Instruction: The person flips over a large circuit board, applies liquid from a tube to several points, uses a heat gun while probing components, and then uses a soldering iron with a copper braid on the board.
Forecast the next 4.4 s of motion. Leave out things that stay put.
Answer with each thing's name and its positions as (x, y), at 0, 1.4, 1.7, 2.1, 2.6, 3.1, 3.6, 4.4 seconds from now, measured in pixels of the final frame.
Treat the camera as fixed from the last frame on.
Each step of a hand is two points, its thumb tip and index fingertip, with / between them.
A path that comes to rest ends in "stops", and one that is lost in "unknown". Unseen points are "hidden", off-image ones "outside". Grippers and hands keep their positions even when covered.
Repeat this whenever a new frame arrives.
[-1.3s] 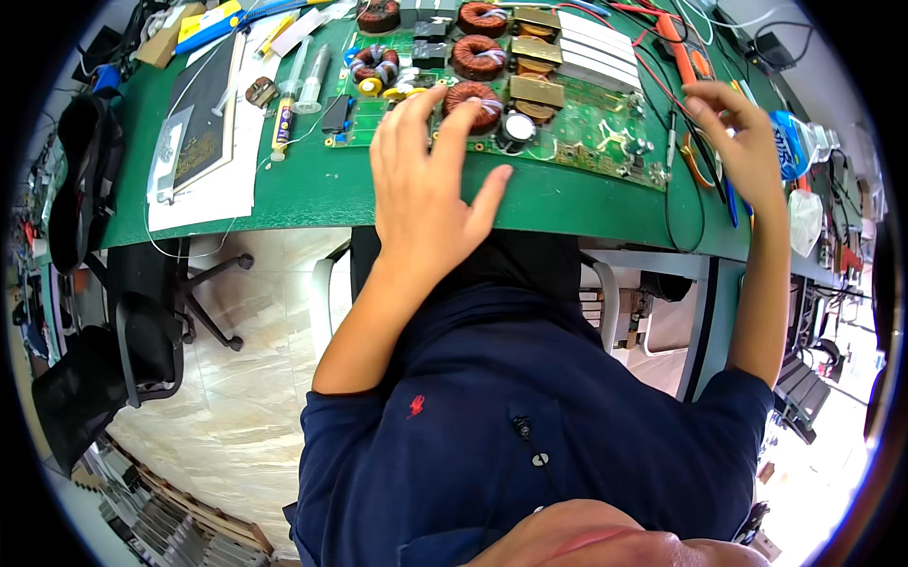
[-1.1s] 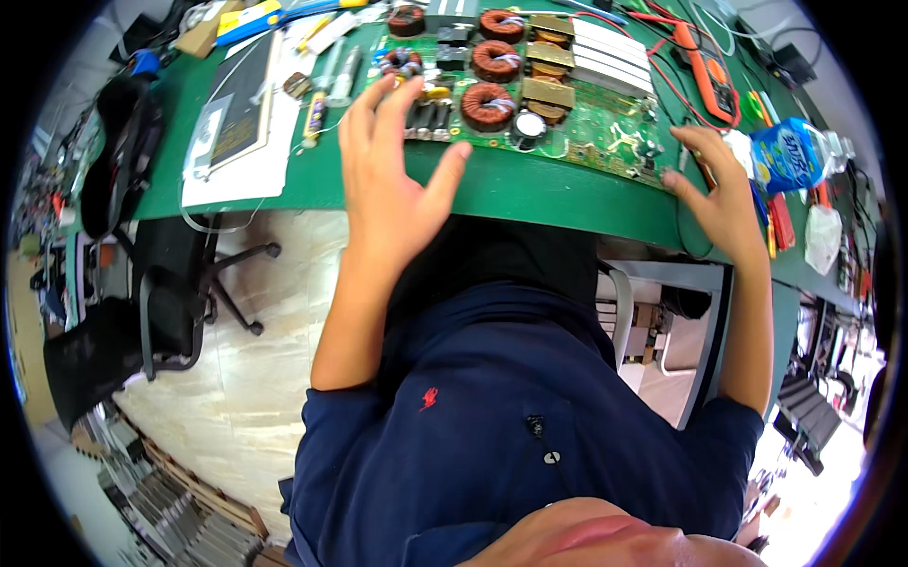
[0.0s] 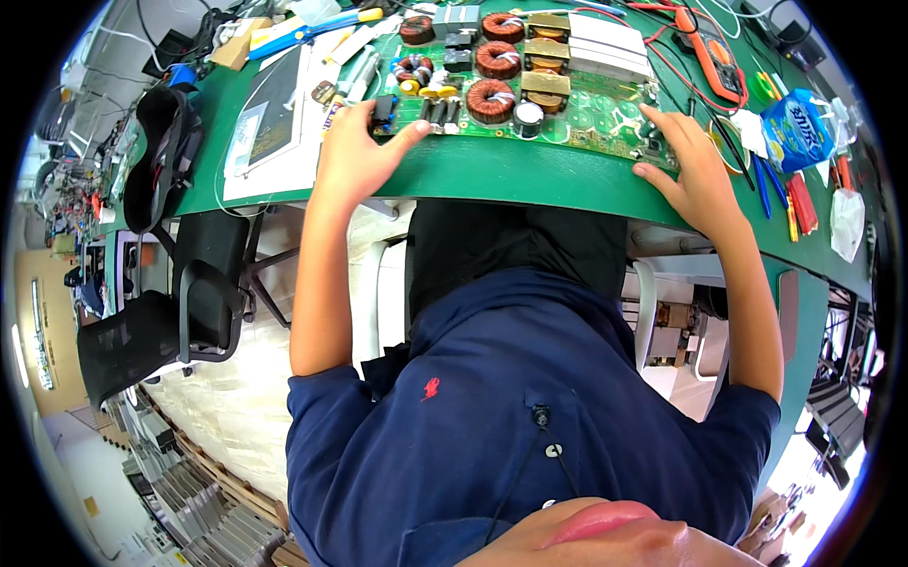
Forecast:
large green circuit board: (519, 85) (528, 98) (526, 103) (531, 112) (531, 109) (519, 41) outside (522, 20)
left hand: (426, 129)/(368, 107) (392, 109)/(382, 140) (393, 130)/(376, 155) (355, 148)/(365, 150) (345, 138)/(362, 136) (294, 57)/(336, 80) (354, 16)/(355, 3) (350, 20)/(359, 13)
right hand: (644, 166)/(648, 109) (651, 176)/(661, 113) (648, 191)/(661, 114) (677, 164)/(683, 100) (674, 157)/(693, 101) (686, 47)/(707, 41) outside outside

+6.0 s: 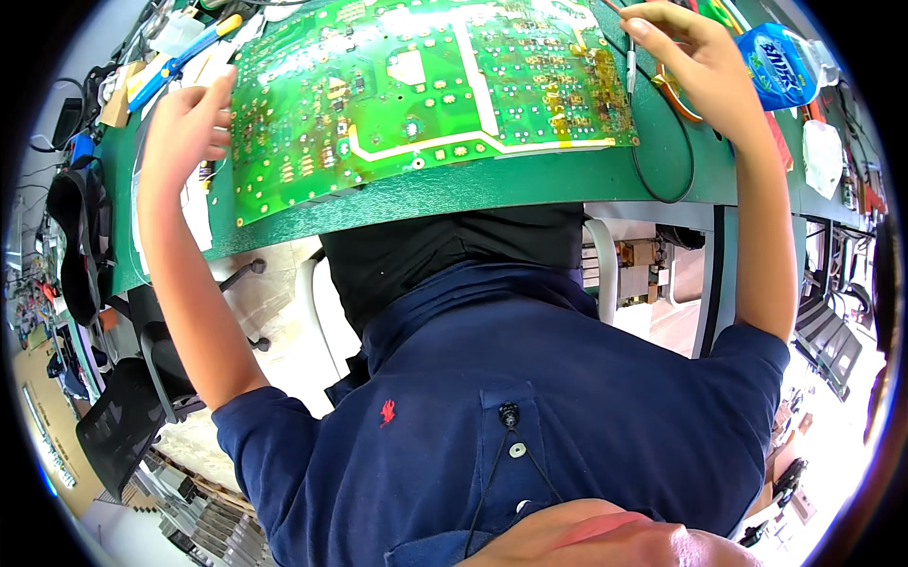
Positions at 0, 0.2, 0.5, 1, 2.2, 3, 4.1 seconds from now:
left hand: (234, 70)/(224, 103) (250, 106)/(226, 97) (282, 167)/(260, 151) (275, 176)/(260, 160) (445, 208)/(385, 156) (494, 152)/(496, 123) (486, 157)/(495, 127)
right hand: (627, 29)/(628, 28) (663, 56)/(655, 41) (645, 73)/(648, 47) (653, 78)/(648, 55) (653, 89)/(644, 51) (640, 137)/(601, 65) (639, 125)/(599, 67)

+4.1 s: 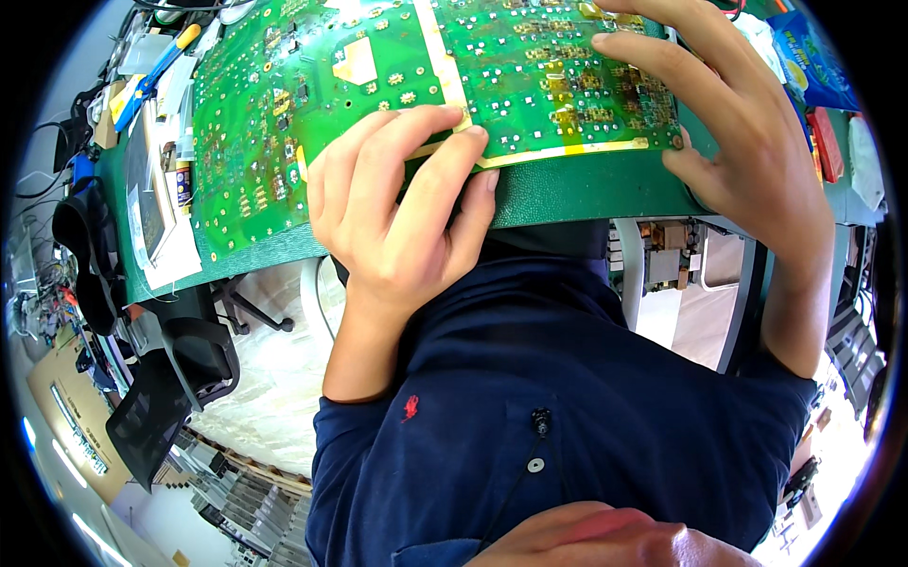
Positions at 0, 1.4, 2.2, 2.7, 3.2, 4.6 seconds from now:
right hand: (671, 112)/(611, 36) (547, 286)/(535, 261) (677, 115)/(657, 95) (671, 110)/(656, 88) (673, 99)/(657, 84) (661, 62)/(639, 25)

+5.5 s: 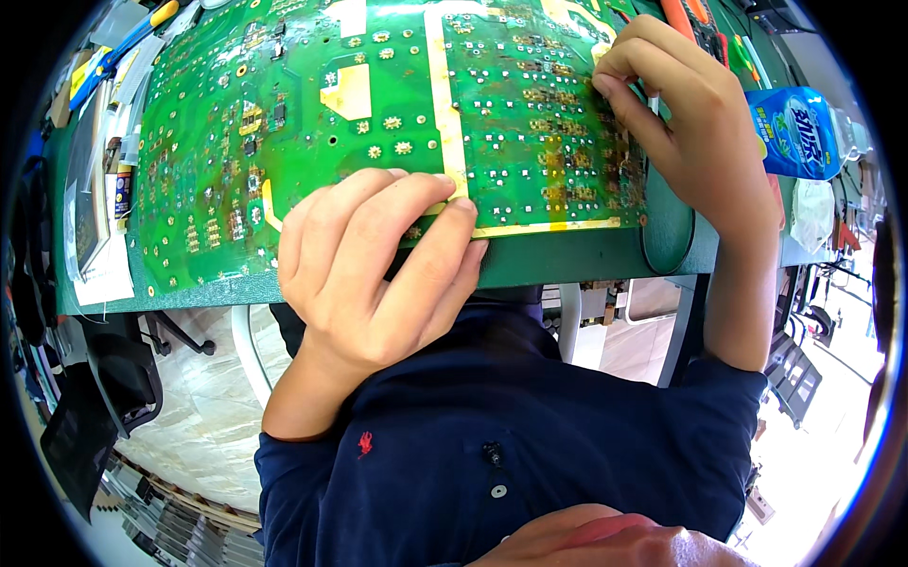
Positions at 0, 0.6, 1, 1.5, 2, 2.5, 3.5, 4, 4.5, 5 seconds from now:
strip of amber tape: (610, 120) (606, 122) (611, 115) (628, 113) (649, 136) (707, 174) (721, 48) (705, 16) outside outside
left hand: (453, 232)/(461, 201) (447, 230)/(459, 202) (449, 232)/(461, 201) (446, 235)/(459, 204) (447, 235)/(458, 204) (450, 232)/(458, 204) (445, 231)/(448, 201) (453, 235)/(457, 206) (470, 229)/(469, 205) (480, 235)/(472, 214)
right hand: (610, 82)/(615, 73) (608, 85)/(623, 77) (618, 79)/(631, 76) (650, 91)/(667, 91) (691, 145)/(707, 135) (726, 134)/(736, 124) (721, 35)/(717, 28) (710, 35)/(720, 29) outside outside

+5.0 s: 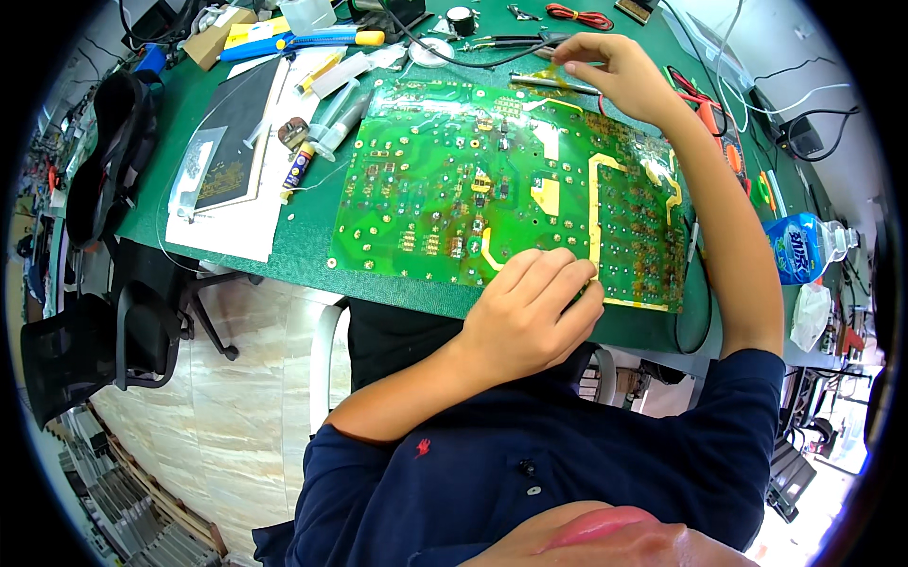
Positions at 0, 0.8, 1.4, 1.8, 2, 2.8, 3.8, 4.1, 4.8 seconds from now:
left hand: (590, 304)/(595, 288) (575, 294)/(590, 282) (557, 296)/(566, 274) (563, 306)/(561, 279) (561, 307)/(561, 280) (556, 307)/(569, 287) (551, 287)/(550, 274) (552, 286)/(561, 268) (566, 291)/(572, 270)
right hand: (569, 64)/(561, 54) (700, 227)/(701, 220) (672, 313)/(673, 284) (675, 310)/(676, 280) (672, 303)/(673, 273) (674, 293)/(673, 274) (649, 315)/(665, 247) (675, 258)/(676, 235) (678, 244)/(676, 230)

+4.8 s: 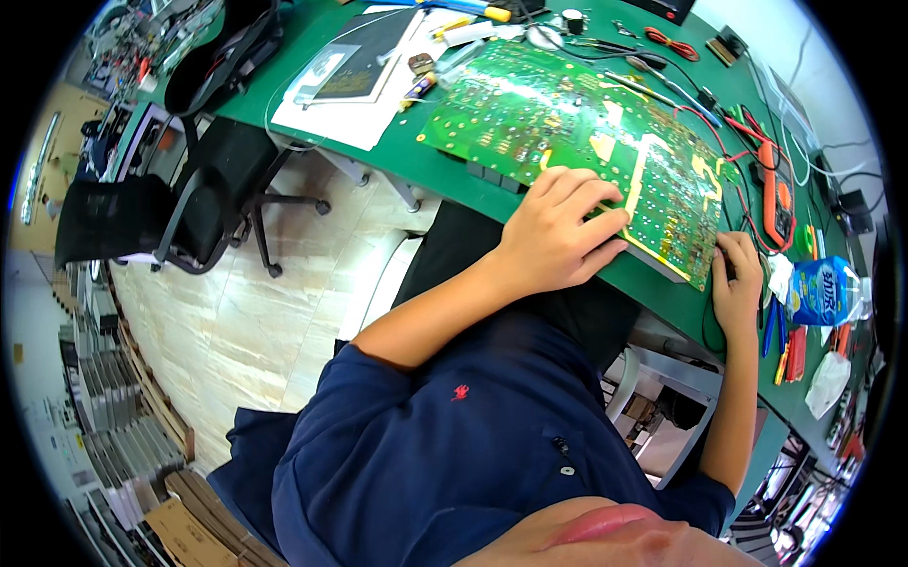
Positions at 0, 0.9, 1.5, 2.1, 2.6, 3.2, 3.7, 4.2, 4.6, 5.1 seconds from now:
yellow flux syringe: (454, 26) (451, 27) (434, 11) (639, 192) (695, 288) (719, 253) (733, 261) (721, 265) (689, 289) (677, 306)
left hand: (616, 244)/(624, 220) (419, 42)/(413, 31) (405, 34)/(399, 30) (562, 240)/(586, 203) (649, 303)/(682, 282) (694, 263)/(710, 246) (704, 267)/(728, 251) (694, 274)/(701, 255) (659, 299)/(664, 283) (642, 315)/(654, 303)
right hand: (720, 251)/(720, 238) (722, 248)/(721, 238) (715, 249)/(717, 238) (738, 243)/(733, 229) (756, 272)/(744, 315) (771, 251)/(753, 300) (783, 256)/(753, 294) (778, 259)/(755, 294) (736, 272)/(733, 297) (719, 292)/(723, 310)

